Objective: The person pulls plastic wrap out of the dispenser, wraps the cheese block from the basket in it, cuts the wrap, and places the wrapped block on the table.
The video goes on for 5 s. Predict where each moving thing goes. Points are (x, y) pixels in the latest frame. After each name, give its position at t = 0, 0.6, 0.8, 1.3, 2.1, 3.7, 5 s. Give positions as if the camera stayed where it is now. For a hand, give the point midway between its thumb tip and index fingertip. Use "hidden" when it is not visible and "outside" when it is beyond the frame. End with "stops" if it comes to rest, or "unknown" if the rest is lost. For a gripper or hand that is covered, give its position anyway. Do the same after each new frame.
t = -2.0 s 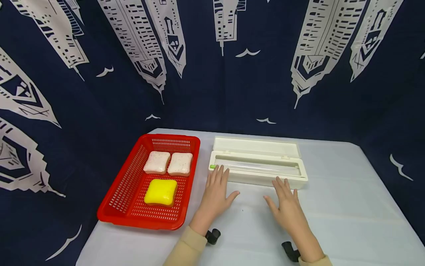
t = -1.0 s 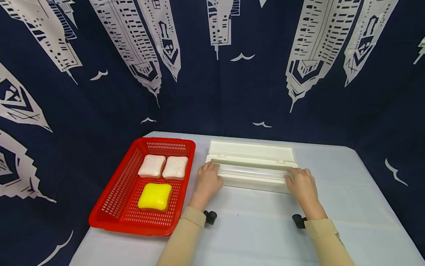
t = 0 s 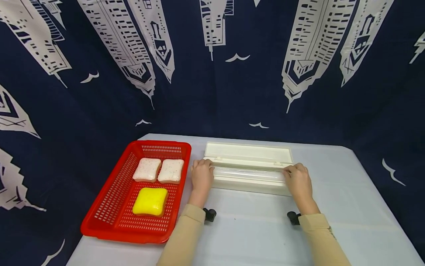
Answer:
clear plastic wrap sheet: (249, 174) (250, 171) (251, 169) (253, 160) (256, 147) (260, 181) (250, 222)
left hand: (217, 166) (217, 160) (217, 156) (214, 143) (212, 121) (205, 174) (206, 257)
right hand: (289, 171) (293, 168) (295, 164) (300, 151) (313, 127) (338, 190) outside

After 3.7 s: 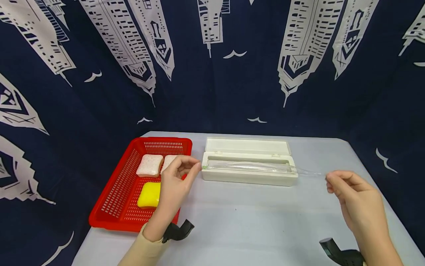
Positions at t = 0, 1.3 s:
clear plastic wrap sheet: (258, 168) (250, 212)
left hand: (205, 165) (208, 246)
right hand: (331, 176) (299, 258)

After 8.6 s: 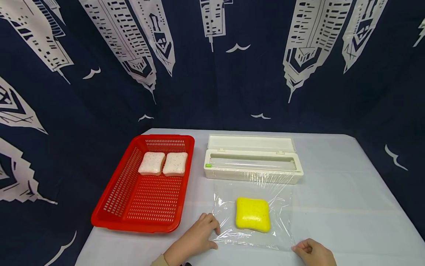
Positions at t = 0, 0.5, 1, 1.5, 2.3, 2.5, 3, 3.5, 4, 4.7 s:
left hand: (222, 242) (219, 242) (219, 233) (220, 222) (218, 216) (219, 213) (221, 214) (217, 210) (222, 213) (235, 222)
right hand: (301, 250) (304, 248) (305, 239) (303, 231) (307, 223) (303, 220) (295, 222) (299, 219) (304, 214) (290, 222)

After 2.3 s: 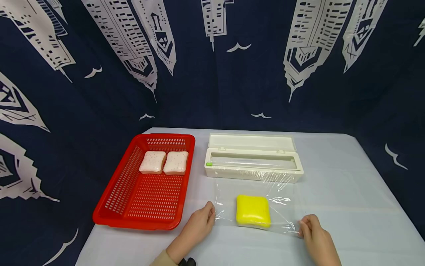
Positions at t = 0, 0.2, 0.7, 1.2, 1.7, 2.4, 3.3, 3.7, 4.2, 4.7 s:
yellow cheese block: (254, 211) (254, 211) (254, 211) (254, 211) (254, 211) (254, 211) (254, 211) (253, 207) (253, 196) (252, 183)
clear plastic wrap sheet: (255, 204) (255, 203) (255, 204) (255, 204) (255, 205) (254, 204) (254, 204) (254, 201) (253, 193) (252, 183)
left hand: (218, 214) (219, 211) (221, 212) (217, 209) (222, 212) (235, 220) (242, 223) (238, 214) (242, 199) (244, 184)
right hand: (306, 222) (303, 218) (295, 220) (298, 217) (304, 213) (290, 221) (275, 225) (278, 218) (274, 202) (271, 187)

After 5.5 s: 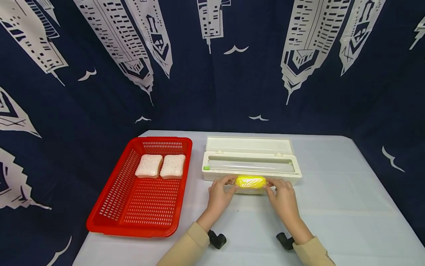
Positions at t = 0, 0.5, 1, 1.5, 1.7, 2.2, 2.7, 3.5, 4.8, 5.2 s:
green sliding cutter: (207, 168) (207, 168) (207, 168) (207, 168) (207, 168) (206, 169) (208, 169) (225, 170) hidden (298, 172)
left hand: (243, 182) (242, 185) (222, 168) (218, 166) (218, 168) (216, 168) (219, 169) stops
right hand: (269, 184) (270, 188) (265, 174) (222, 161) (215, 167) (213, 169) (218, 168) (234, 169) unknown

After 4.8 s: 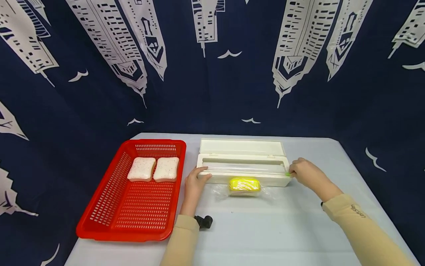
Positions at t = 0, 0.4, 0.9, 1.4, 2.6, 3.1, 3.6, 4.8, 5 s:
yellow cheese block: (245, 185) (245, 185) (245, 185) (245, 185) (249, 207) stops
clear plastic wrap sheet: (245, 187) (245, 187) (245, 187) (247, 189) (251, 208) stops
left hand: (215, 171) (214, 171) (215, 174) (215, 182) (227, 208) (226, 212) (225, 215) (228, 208) (233, 198)

